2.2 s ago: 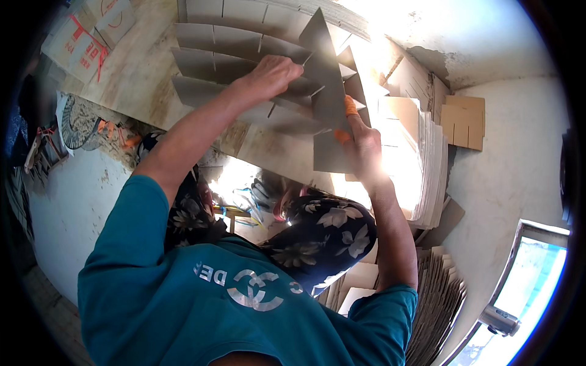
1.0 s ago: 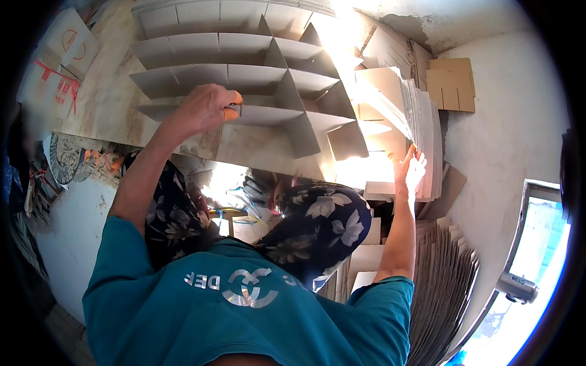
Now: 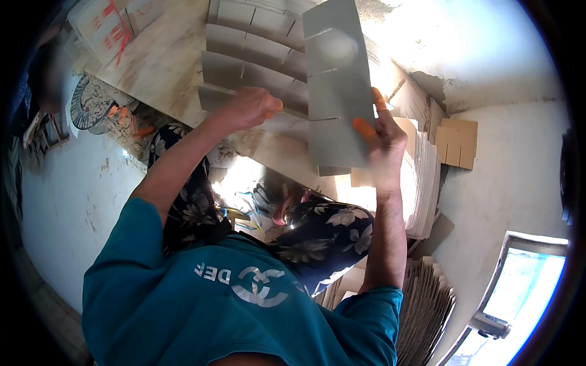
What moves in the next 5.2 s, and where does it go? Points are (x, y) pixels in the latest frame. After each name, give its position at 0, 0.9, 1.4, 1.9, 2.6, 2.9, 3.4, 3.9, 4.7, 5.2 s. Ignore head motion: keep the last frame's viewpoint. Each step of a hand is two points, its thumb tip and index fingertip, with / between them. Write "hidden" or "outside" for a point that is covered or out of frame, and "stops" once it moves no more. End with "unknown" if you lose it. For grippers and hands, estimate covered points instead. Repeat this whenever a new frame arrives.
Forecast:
cardboard divider grid: (270, 87) (278, 93) (297, 109) (298, 110) (252, 85) (247, 83) (246, 77) (291, 89) (285, 94) (283, 99)
short slotted cardboard strip: (339, 87) (296, 90) (290, 101) stops
short slotted cardboard strip: hidden hidden (397, 158) (411, 163) (291, 75) (269, 70) (261, 70) (255, 76) (248, 79) (243, 92)
left hand: (270, 115)/(275, 109) (275, 114)/(280, 110) (271, 125)/(282, 103) (259, 120)/(268, 93) (231, 111)/(238, 99) (236, 111)/(236, 106) (237, 106)/(237, 102) (241, 103)/(238, 103) (238, 111)/(241, 105) (220, 79)/(227, 72)
right hand: (360, 124)/(375, 93) (311, 121)/(309, 103) (406, 148)/(414, 138) (414, 189)/(420, 192) (322, 113)/(330, 72) (294, 99)/(301, 61) (283, 102)/(287, 74) (272, 103)/(267, 72) (261, 114)/(262, 76) (257, 125)/(255, 92)

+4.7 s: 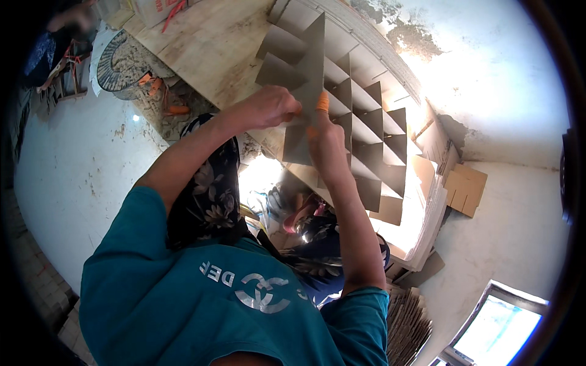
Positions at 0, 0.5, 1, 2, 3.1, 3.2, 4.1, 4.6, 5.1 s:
cardboard divider grid: (334, 114) (331, 119) (332, 116) (251, 22) (209, 38) stops
short slotted cardboard strip: (308, 91) (298, 102) (297, 103) hidden hidden hidden hidden hidden hidden
short slotted cardboard strip: hidden hidden hidden hidden (405, 199) (406, 201) (434, 120) (422, 121) (428, 116)
long slotted cardboard strip: hidden hidden hidden hidden (353, 60) (353, 60) (358, 81) (366, 116) (358, 126)
long slotted cardboard strip: hidden hidden hidden hidden hidden hidden (375, 66) (375, 66) (353, 53)
left hand: (287, 119)/(292, 114) (275, 80)/(284, 76) (289, 131)/(326, 105) (208, 41)/(214, 28) (378, 81)/(391, 73) (380, 79)/(392, 72) (382, 111)/(390, 109) (391, 127)/(396, 116) (384, 74)/(388, 73)
right hand: (312, 130)/(324, 94) (304, 139)/(312, 106) (362, 126)/(383, 113) (406, 161)/(421, 148) (398, 233)/(417, 232) (401, 234)/(414, 237) (422, 152)/(443, 143) (408, 153)/(429, 142) (407, 151)/(424, 143)

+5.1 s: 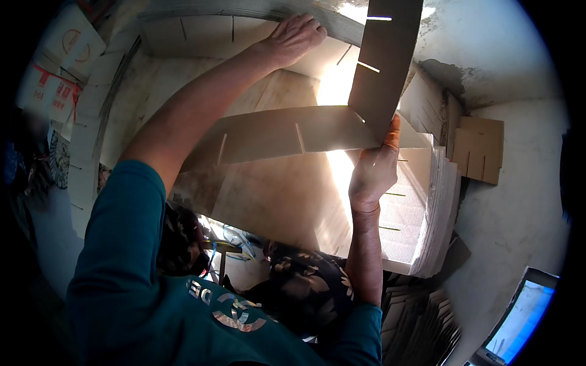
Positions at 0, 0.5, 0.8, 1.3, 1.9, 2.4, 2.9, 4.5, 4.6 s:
short slotted cardboard strip: (385, 73) (376, 79) (365, 91) (370, 91) (367, 96) (372, 119) (346, 164) hidden hidden
long slotted cardboard strip: (279, 133) (277, 144) (277, 143) (273, 152) (270, 162) (266, 180) (256, 190) (241, 164) (242, 164)
long slotted cardboard strip: (247, 37) (252, 55) (266, 77) (286, 109) (281, 121) (271, 144) (258, 163) (203, 164) (203, 164)
long slotted cardboard strip: hidden (240, 35) (240, 35) (246, 36) (255, 42) (265, 56) (246, 105) (217, 103) (217, 103)
short slotted cardboard strip: hidden hidden hidden hidden hidden hidden (405, 203) (343, 154) (344, 154)
left hand: (306, 40)/(313, 37) (306, 60)/(317, 56) (324, 89)/(330, 82) (305, 46)/(316, 28) (307, 46)/(318, 39) (327, 66)/(337, 64) (303, 104)/(312, 89) (246, 187)/(238, 178) (247, 186)/(239, 178)
right hand: (369, 140)/(393, 119) (360, 144)/(388, 121) (358, 151)/(384, 123) (358, 160)/(384, 138) (358, 171)/(384, 150) (363, 195)/(390, 167) (360, 214)/(370, 189) (374, 212)/(381, 178) (374, 212)/(381, 178)

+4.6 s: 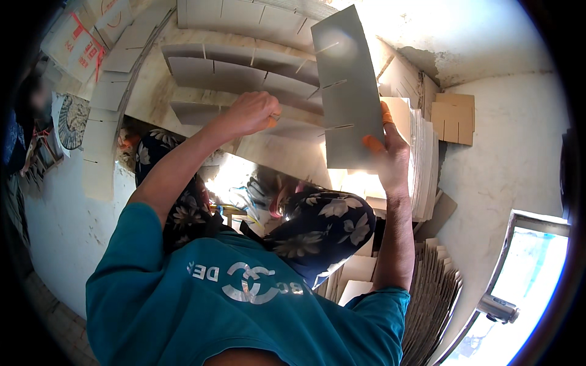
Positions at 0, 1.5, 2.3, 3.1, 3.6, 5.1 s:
long slotted cardboard strip: (256, 121) (264, 130) (264, 130) (269, 122) (260, 118) (260, 121)
long slotted cardboard strip: (256, 82) (256, 82) (281, 93) (265, 85) stops
short slotted cardboard strip: (349, 91) (312, 101) (315, 106) stops
short slotted cardboard strip: hidden (392, 148) (392, 146) (437, 130) (309, 75) (267, 97)
left hand: (273, 124)/(266, 117) (279, 53)/(286, 47) (247, 87)/(253, 68) (235, 117)/(237, 93) (249, 124)/(250, 115) (250, 118)/(254, 105)
right hand: (374, 129)/(374, 110) (331, 148)/(328, 117) (399, 158)/(414, 158) (450, 147)/(450, 149) (347, 74)/(351, 59) (331, 87)/(327, 83)

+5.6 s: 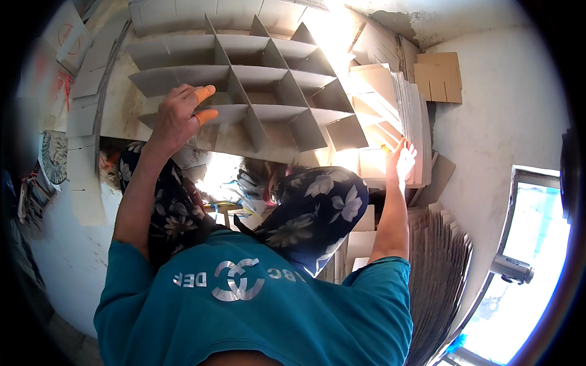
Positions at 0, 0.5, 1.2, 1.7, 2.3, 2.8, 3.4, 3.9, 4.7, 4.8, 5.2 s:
short slotted cardboard strip: (331, 91) (331, 91) (331, 91) (331, 91) (331, 91) hidden hidden hidden (311, 63) hidden hidden
long slotted cardboard strip: (243, 113) (239, 112) (234, 111) (236, 113) (235, 110) (210, 112) (203, 112) (201, 112) (249, 105) hidden hidden
long slotted cardboard strip: (238, 78) (238, 78) (238, 78) (238, 78) (238, 78) (238, 78) (238, 78) (238, 78) (227, 65) hidden hidden
long slotted cardboard strip: (231, 49) (231, 49) (231, 49) (231, 49) (231, 49) (231, 49) (231, 49) (231, 49) (209, 40) hidden hidden
short slotted cardboard strip: (288, 90) (288, 90) (288, 90) (288, 90) (288, 90) hidden hidden hidden (274, 71) hidden hidden
short slotted cardboard strip: (377, 114) (381, 114) (427, 92) (417, 106) (429, 90) (213, 54) (172, 57) (169, 77) (179, 83) hidden hidden
left hand: (210, 113)/(211, 88) (201, 110)/(199, 87) (173, 113)/(167, 91) (174, 114)/(170, 92) (172, 114)/(165, 91) (181, 111)/(179, 103) (184, 108)/(181, 105) (185, 106)/(181, 106) (204, 99)/(207, 62) (205, 89)/(209, 55) (154, 90)/(151, 78)
right hand: (387, 145)/(404, 139) (397, 133)/(402, 142) (442, 111)/(439, 125) (432, 122)/(428, 135) (443, 115)/(437, 120) (282, 63)/(287, 41) (227, 54)/(233, 41) (216, 64)/(211, 45) (274, 68)/(285, 54) (256, 89)/(264, 78) (232, 89)/(240, 60)

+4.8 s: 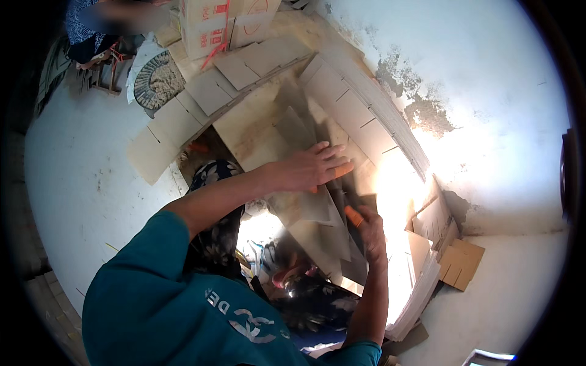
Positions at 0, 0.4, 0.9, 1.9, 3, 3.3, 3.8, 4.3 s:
short slotted cardboard strip: hidden (401, 280) (401, 280) (401, 280) (415, 245) (445, 219) (432, 208) (439, 204)
long slotted cardboard strip: (359, 119) (359, 119) (359, 119) (359, 119) (359, 119) (359, 119) (358, 121) (347, 154)
left hand: (321, 184)/(346, 168) (299, 157)/(306, 149) (211, 115)/(211, 91) (229, 152)/(238, 134) (275, 163)/(281, 149) (365, 159)/(378, 145) (389, 144)/(397, 142) (386, 185)/(387, 184)
right hand: (351, 213)/(358, 206) (354, 216)/(375, 206) (397, 290)/(410, 282) (426, 272)/(431, 269) (423, 263)/(433, 256) (434, 241)/(448, 234) (426, 231)/(439, 227) (430, 230)/(443, 223)

